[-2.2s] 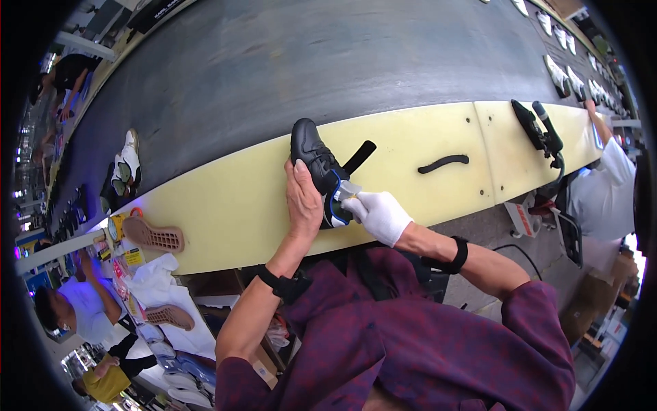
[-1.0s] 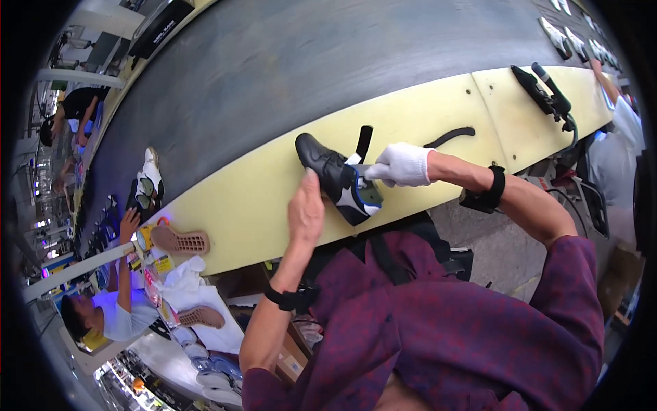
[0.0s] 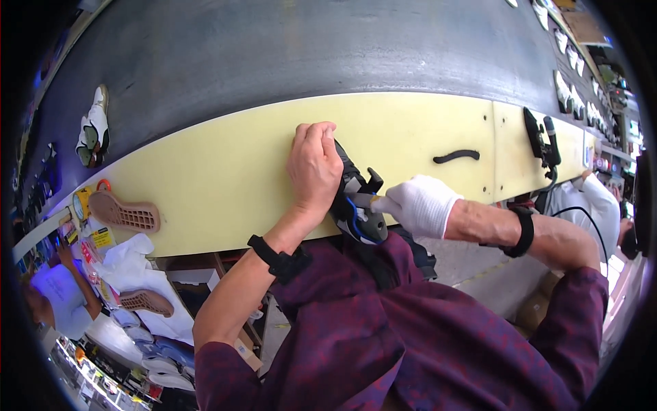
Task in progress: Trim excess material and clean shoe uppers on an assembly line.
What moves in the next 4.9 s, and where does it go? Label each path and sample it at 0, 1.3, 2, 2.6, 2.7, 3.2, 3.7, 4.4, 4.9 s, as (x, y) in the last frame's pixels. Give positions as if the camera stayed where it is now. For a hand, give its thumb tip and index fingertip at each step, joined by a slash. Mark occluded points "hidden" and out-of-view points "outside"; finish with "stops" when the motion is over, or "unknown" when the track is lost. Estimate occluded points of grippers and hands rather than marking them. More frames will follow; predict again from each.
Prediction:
black strap sneaker on a green last: (349, 188) (355, 189) (361, 178) (360, 168) (360, 165) (365, 164) (368, 175) (366, 186) (364, 189)
yellow-handled knife: (378, 201) (387, 203) (395, 198) (359, 127) (359, 121) (362, 108) (430, 147) (421, 174) (422, 188)
left hand: (324, 128)/(327, 126) (353, 124)/(361, 122) (339, 122)/(347, 119) (334, 149)/(339, 139) (334, 152)/(342, 139) (338, 145)/(343, 134) (360, 175)/(343, 143) (364, 200)/(351, 156) (366, 206)/(353, 159)
right hand: (378, 205)/(389, 211) (382, 208)/(389, 230) (394, 202)/(400, 210) (354, 136)/(367, 138) (354, 131)/(369, 136) (360, 113)/(371, 121) (422, 153)/(416, 155) (413, 179)/(409, 181) (418, 195)/(426, 195)

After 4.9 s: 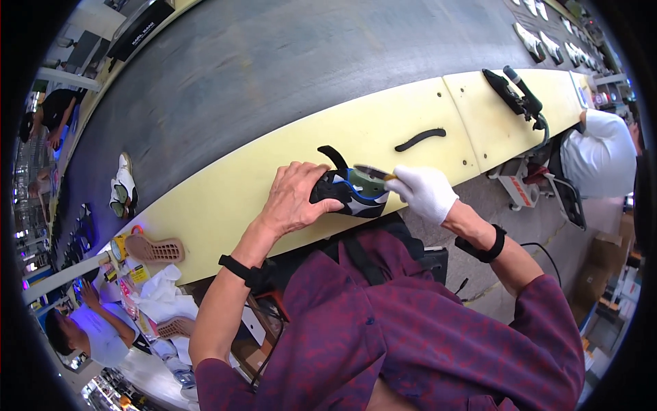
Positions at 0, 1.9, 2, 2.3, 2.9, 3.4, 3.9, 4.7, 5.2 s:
black strap sneaker on a green last: (335, 191) (342, 190) (343, 194) (341, 219) (339, 225) stops
yellow-handled knife: (389, 178) (379, 189) (381, 192) (379, 228) (371, 224) (374, 232) (371, 230) (380, 237) (378, 230)
left hand: (337, 205)/(322, 169) (316, 151)/(321, 141) (318, 154)/(323, 144) (323, 186)/(329, 178) (322, 188)/(329, 182) stops
right hand: (386, 184)/(398, 184) (373, 192)/(387, 201) (373, 194)/(387, 202) (373, 234)/(387, 237) (369, 234)/(379, 229) (374, 238)/(382, 238) (368, 241)/(380, 231) (378, 239)/(384, 230) (376, 237)/(391, 235)

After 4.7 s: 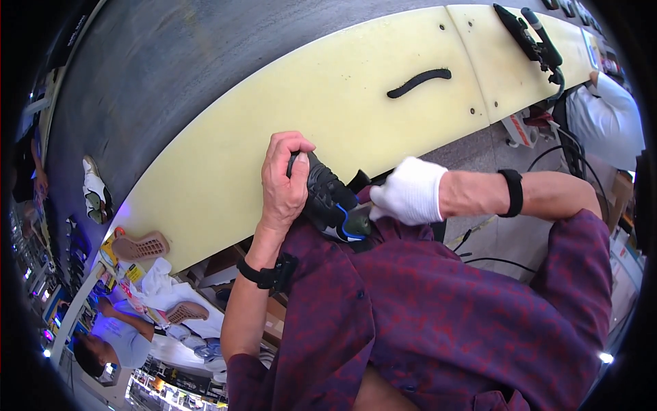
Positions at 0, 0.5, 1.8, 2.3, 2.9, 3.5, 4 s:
black strap sneaker on a green last: (326, 198) (328, 197) (328, 197) (327, 200) (332, 199) (298, 167) (292, 164)
yellow-handled knife: (376, 203) (373, 193) (376, 188) (363, 193) (405, 200) (347, 99) (343, 104)
left hand: (300, 156)/(305, 149) (300, 156)/(306, 149) (305, 154)/(311, 146) (306, 152)/(312, 147) (301, 155)/(305, 149) (238, 148)/(237, 138) (245, 147)/(245, 137)
right hand: (373, 208)/(380, 194) (371, 204)/(388, 197) (374, 205)/(388, 191) (362, 207)/(377, 190) (403, 213)/(414, 197) (347, 103)/(346, 87) (282, 134)/(277, 129)

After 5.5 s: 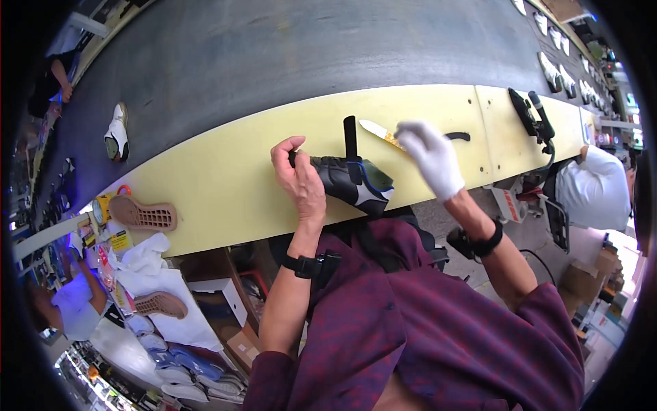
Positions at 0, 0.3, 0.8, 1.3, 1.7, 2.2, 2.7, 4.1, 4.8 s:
black strap sneaker on a green last: (343, 181) (345, 186) (337, 187) (334, 184) (338, 180) (345, 167) (353, 165) (328, 153) (324, 161)
small black iron with hose: (531, 114) (531, 114) (531, 114) (531, 114) (531, 114) (531, 114) (523, 118) (367, 133) (363, 140)
left hand: (298, 153)/(299, 142) (305, 177)/(294, 159) (334, 205)/(319, 169) (334, 205)/(320, 167) (329, 196)/(319, 167) (324, 176)/(313, 167) (320, 199)/(311, 174) (313, 186)/(298, 172) (290, 195)/(279, 186)
right hand: (398, 137)/(396, 126) (348, 206)/(366, 159) (351, 203)/(363, 159) (351, 202)/(362, 156) (344, 196)/(357, 165) (472, 108)/(482, 91) (511, 113)/(518, 116) (337, 155)/(367, 145) (337, 172)/(366, 156)

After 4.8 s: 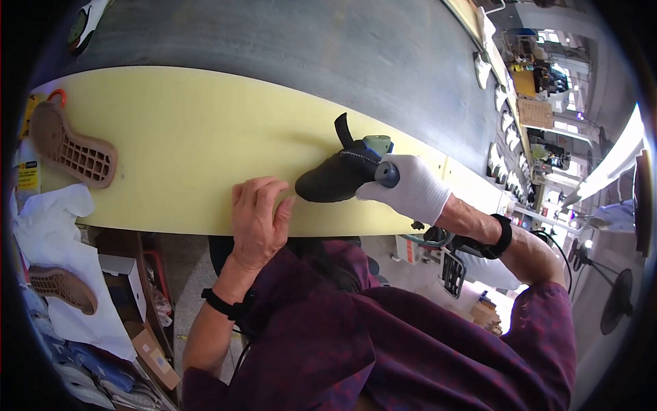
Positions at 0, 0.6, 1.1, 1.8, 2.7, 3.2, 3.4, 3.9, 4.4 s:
black strap sneaker on a green last: (339, 176) (339, 176) (341, 171) (346, 170) (345, 171) (351, 166) (354, 157) (352, 172) (342, 184)
small black iron with hose: (380, 173) (380, 173) (389, 179) (399, 180) (390, 174) (389, 179) (449, 191) (456, 190) (462, 196)
left hand: (292, 198)/(284, 183) (307, 205)/(302, 185) (318, 201)/(319, 181) (317, 199)/(318, 179) (318, 202)/(319, 181) (332, 186)/(319, 171) (341, 166)/(312, 150) (356, 194)/(326, 150) (346, 198)/(318, 167)
right hand: (359, 194)/(381, 189) (358, 196)/(382, 190) (376, 195)/(394, 191) (378, 194)/(396, 192) (370, 193)/(389, 190) (383, 193)/(398, 192) (443, 184)/(445, 193) (463, 175)/(469, 172) (343, 204)/(366, 151)

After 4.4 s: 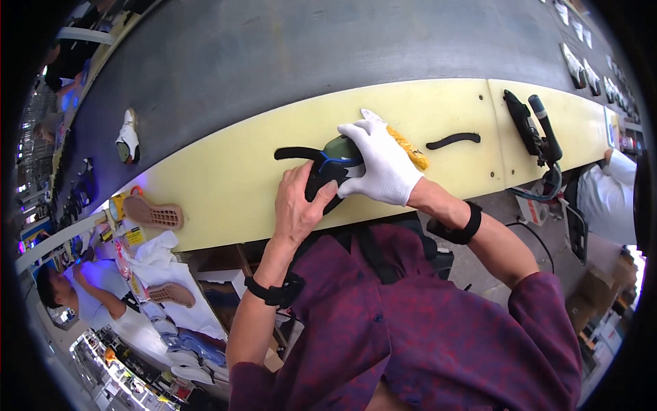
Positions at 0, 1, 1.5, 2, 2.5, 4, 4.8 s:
black strap sneaker on a green last: (330, 173) (330, 180) (332, 173) (349, 173) (333, 188) (350, 183) (302, 179)
left hand: (335, 185)/(311, 164) (314, 165)/(317, 173) (328, 177)/(323, 168) (348, 184)/(332, 162) (337, 188)/(328, 165) (345, 194)/(330, 165) (289, 172)/(270, 159)
right hand: (344, 190)/(343, 129) (346, 182)/(348, 129) (350, 174)/(352, 125) (341, 151)/(331, 122) (343, 170)/(331, 167) (368, 197)/(357, 157) (315, 187)/(327, 169)

